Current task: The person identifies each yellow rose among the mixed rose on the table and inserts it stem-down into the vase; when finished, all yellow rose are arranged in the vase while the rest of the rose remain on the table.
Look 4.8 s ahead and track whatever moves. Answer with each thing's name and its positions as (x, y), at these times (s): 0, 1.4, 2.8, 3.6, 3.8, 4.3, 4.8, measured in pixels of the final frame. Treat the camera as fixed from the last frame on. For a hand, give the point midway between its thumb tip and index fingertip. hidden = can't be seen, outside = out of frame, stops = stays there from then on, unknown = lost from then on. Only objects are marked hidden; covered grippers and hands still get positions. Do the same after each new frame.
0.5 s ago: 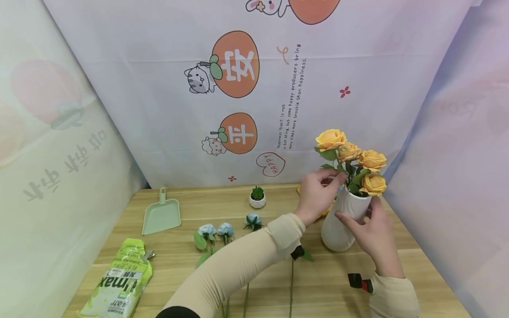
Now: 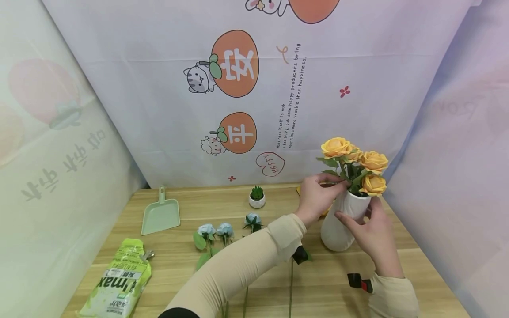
left hand: (352, 183) (351, 186) (296, 245) (301, 268) stops

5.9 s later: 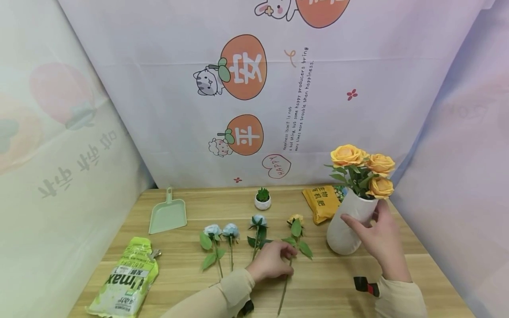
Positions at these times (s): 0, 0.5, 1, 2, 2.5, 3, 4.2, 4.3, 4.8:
yellow rose: (296, 221) (296, 218) (292, 197) (307, 148) (338, 94) (334, 87) (352, 98) (357, 105) (363, 127)
left hand: (300, 264) (300, 261) (302, 244) (321, 205) (359, 168) (365, 151) (370, 162) (370, 167) (368, 185)

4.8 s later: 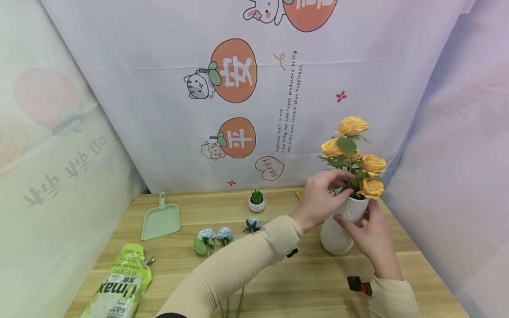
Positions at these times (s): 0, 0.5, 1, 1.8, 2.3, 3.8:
yellow rose: (352, 127) (345, 140) (347, 142) (353, 161) (354, 166) (354, 166)
left hand: (358, 184) (351, 175) (346, 170) (348, 187) (346, 194) (277, 222)

